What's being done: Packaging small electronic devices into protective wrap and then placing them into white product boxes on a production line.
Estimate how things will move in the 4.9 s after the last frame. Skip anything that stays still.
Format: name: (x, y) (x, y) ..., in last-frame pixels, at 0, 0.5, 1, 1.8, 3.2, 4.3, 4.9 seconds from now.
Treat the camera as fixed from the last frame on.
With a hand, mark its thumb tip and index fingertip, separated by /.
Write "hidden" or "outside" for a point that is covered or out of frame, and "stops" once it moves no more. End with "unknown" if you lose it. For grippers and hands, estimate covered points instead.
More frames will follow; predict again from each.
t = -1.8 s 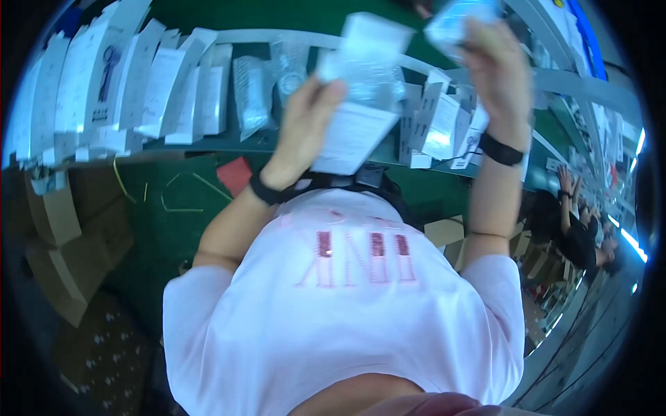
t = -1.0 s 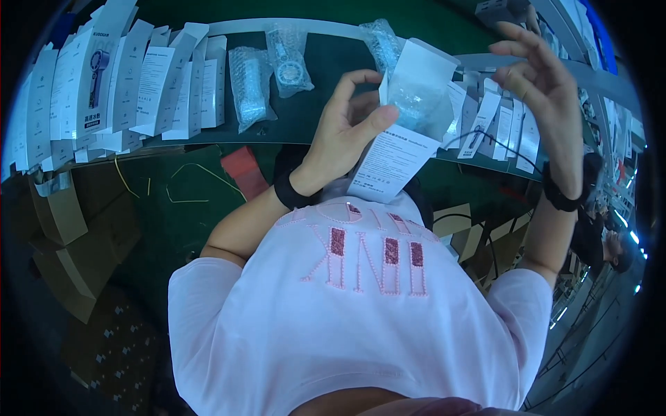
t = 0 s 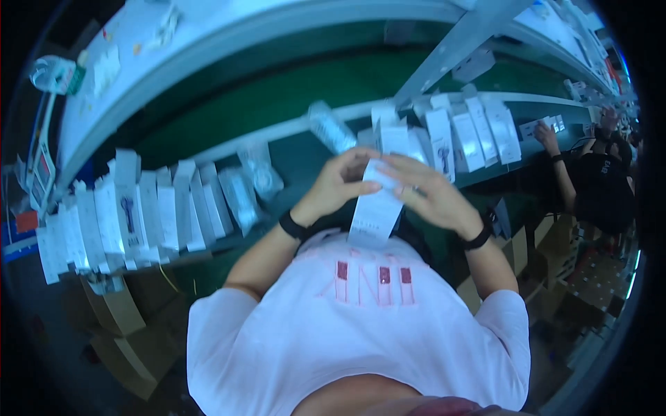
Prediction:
white product box: (379, 200) (545, 115) (515, 106) hidden hidden hidden hidden
white product box: hidden hidden (398, 33) (340, 48) (272, 201) (298, 191) (330, 225)
white product box: hidden (470, 59) (470, 59) (479, 81) (424, 132) stops
bubble-wrapped handheld fan: (332, 128) (332, 128) (332, 128) (332, 128) (312, 140) (381, 153) (311, 143)
left hand: (377, 190)/(379, 157) (383, 33)/(369, 22) (385, 31)/(378, 7) (327, 69)/(313, 40) (337, 195)/(281, 154) (287, 161)/(279, 171) (285, 192)/(296, 208)
right hand: (397, 193)/(383, 171) (560, 122)/(569, 114) (520, 108)/(527, 94) (500, 64)/(496, 66) (299, 165)/(319, 98) (373, 115)/(369, 105) (277, 94)/(274, 94)

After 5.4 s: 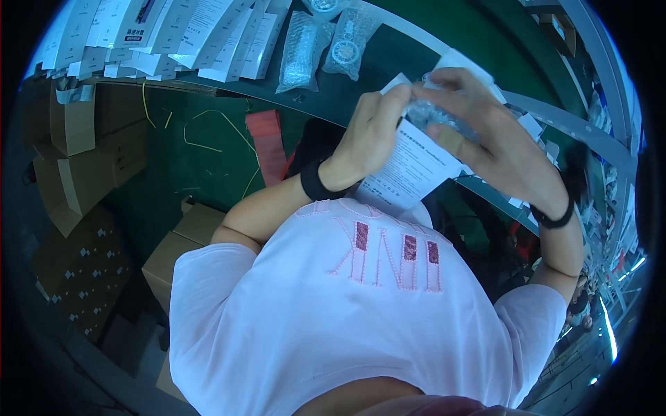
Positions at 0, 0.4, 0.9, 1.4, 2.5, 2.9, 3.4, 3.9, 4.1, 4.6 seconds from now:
white product box: (414, 161) (305, 104) (399, 132) (412, 186) (483, 238) (498, 244) (566, 210) (559, 205) hidden hidden
white product box: (512, 142) (512, 142) (512, 142) (512, 142) (512, 142) (512, 142) (508, 142) (524, 168) (519, 180) (402, 105)
bubble-wrapped handheld fan: (429, 114) (286, 66) (418, 96) hidden hidden hidden hidden hidden hidden hidden
small bagged blue accessory: (439, 64) (439, 64) (493, 45) hidden hidden hidden hidden hidden hidden hidden
left hand: (404, 91)/(416, 99) (247, 62)/(285, 49) (382, 59)/(409, 68) (447, 141)/(445, 148) (506, 246)/(526, 216) (522, 251)/(536, 231) (511, 144)/(505, 102) (524, 177)/(527, 128) (526, 169)/(514, 131) (413, 89)/(395, 74)
right hand: (447, 119)/(434, 86) (448, 47)/(452, 34) (495, 37)/(490, 27) (437, 187)/(426, 188) (526, 255)/(529, 237) (522, 269)/(534, 244) (565, 214)/(576, 223) (577, 212)/(589, 223) (579, 210)/(597, 216) (475, 129)/(512, 89)

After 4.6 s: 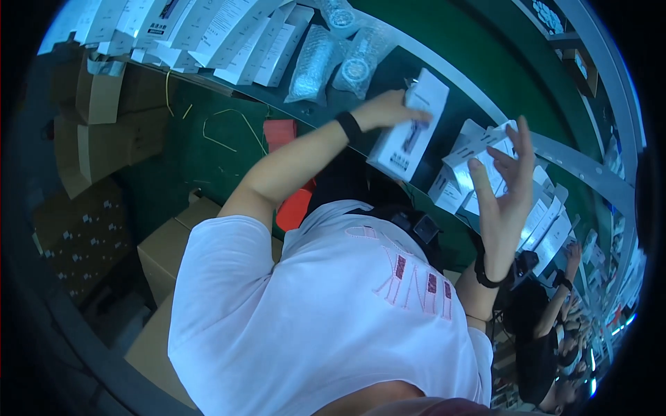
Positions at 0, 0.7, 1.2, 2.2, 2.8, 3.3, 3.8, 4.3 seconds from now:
white product box: (409, 130) (392, 107) hidden hidden (409, 140) (409, 144) (400, 140) (369, 154)
bubble-wrapped handheld fan: (360, 61) (384, 67) (410, 104) (435, 156) (524, 185) (510, 126) (482, 129) (408, 136)
left hand: (423, 116)/(409, 99) (340, 111)/(359, 50) (324, 146)/(389, 99) (336, 187)/(398, 128) (430, 112)/(404, 108) (399, 163)/(396, 125) (390, 180)/(378, 115) (361, 187)/(391, 138)
right hand: (473, 162)/(519, 123) (438, 101)/(503, 62) (428, 153)/(441, 127) (422, 219)/(469, 250) (580, 197)/(581, 182) (567, 138)/(565, 127) (530, 104)/(536, 88) (426, 149)/(422, 126)

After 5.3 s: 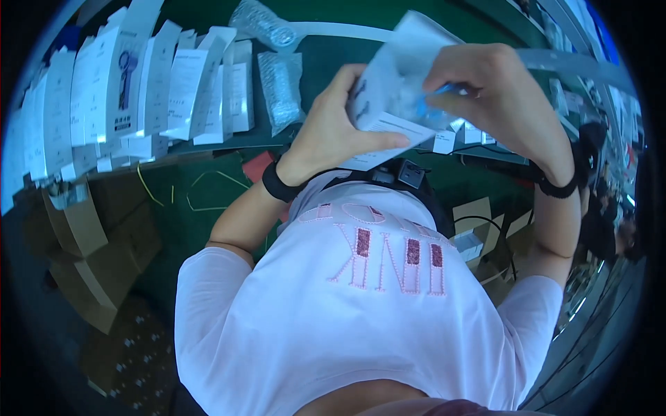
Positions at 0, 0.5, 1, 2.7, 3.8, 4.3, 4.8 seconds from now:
white product box: (395, 104) (472, 143) (487, 183) (561, 140) (561, 140) (561, 140) hidden
white product box: hidden hidden hidden (418, 99) (365, 130) stops
bubble-wrapped handheld fan: (404, 102) (474, 140) hidden hidden hidden hidden hidden
bubble-wrapped handheld fan: (266, 25) (266, 25) (266, 25) (266, 25) (282, 13) (490, 58) (484, 88)
small bagged blue accessory: (437, 99) (487, 117) hidden hidden hidden hidden hidden
left hand: (403, 144)/(373, 75) (465, 177)/(448, 80) (482, 197)/(483, 137) (392, 69)/(358, 78) (293, 23)/(254, 12) (428, 101)/(423, 39) (437, 103)/(437, 49)
right hand: (441, 93)/(436, 78) (523, 143)/(516, 94) (506, 183)/(505, 156) (576, 136)/(589, 142) (424, 111)/(425, 90) (485, 113)/(502, 70) (474, 139)/(476, 122)

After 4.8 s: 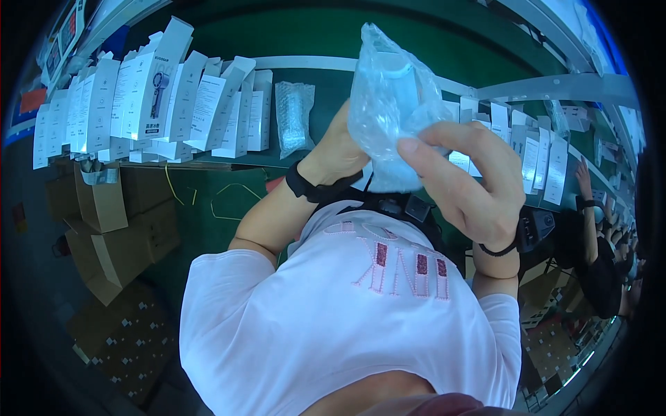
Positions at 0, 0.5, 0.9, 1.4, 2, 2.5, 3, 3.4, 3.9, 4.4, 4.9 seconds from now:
white product box: (362, 179) (361, 160) (361, 155) (360, 151) (404, 198) (356, 183) (321, 151) (363, 186) (380, 206) (399, 203) (473, 206)
bubble-wrapped handheld fan: (393, 109) (403, 121) (433, 154) (512, 192) (465, 132) (348, 164) (296, 115) hidden hidden hidden hidden
small bagged blue accessory: (380, 86) (380, 86) (380, 86) (380, 86) (380, 86) (380, 86) (380, 59) (387, 122) hidden hidden hidden
left hand: (398, 132)/(410, 81) (389, 150)/(415, 99) (411, 164)/(425, 128) (365, 124)/(353, 119) (400, 137)/(410, 135) (338, 142)/(347, 131) (289, 111)/(309, 105) (363, 109)/(390, 124) (395, 126)/(417, 153) (404, 197)/(427, 167) (473, 194)/(484, 161)
right hand: (428, 166)/(412, 146) (438, 160)/(433, 135) (428, 138)/(427, 95) (513, 156)/(512, 141) (514, 87)/(499, 67) (371, 158)/(358, 148) (384, 55)/(391, 49) (392, 130)/(401, 120) (416, 199)/(400, 203) (441, 174)/(441, 146) (485, 208)/(489, 178)

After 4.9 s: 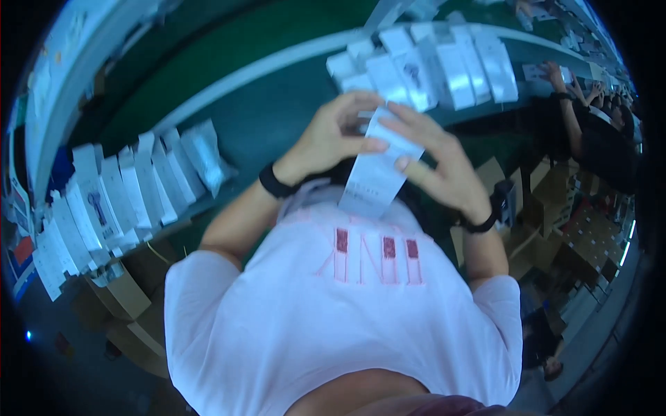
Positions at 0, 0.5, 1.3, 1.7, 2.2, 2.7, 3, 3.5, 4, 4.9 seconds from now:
white product box: (379, 164) (550, 80) (537, 44) hidden hidden hidden hidden hidden hidden hidden
white product box: hidden outside outside outside outside outside outside outside outside (270, 130)
bubble-wrapped handheld fan: hidden (408, 2) outside (263, 77) (164, 194) (132, 218) (221, 19) outside outside hidden
small bagged blue accessory: hidden hidden hidden hidden hidden hidden hidden hidden outside (262, 88)
left hand: (381, 147)/(381, 102) (347, 10)/outside (292, 36)/(271, 9) (300, 141)/(273, 83) (207, 188)/(258, 132) (197, 145)/(265, 160) (221, 24)/(235, 21) outside (343, 12)/outside (271, 102)/(246, 99)
right hand: (399, 158)/(387, 122) (569, 90)/(581, 79) (525, 68)/(534, 47) (329, 99)/(305, 78) (233, 160)/(187, 142) (213, 178)/(158, 175) (350, 86)/(341, 44) (435, 100)/(443, 83) (453, 95)/(458, 78) outside

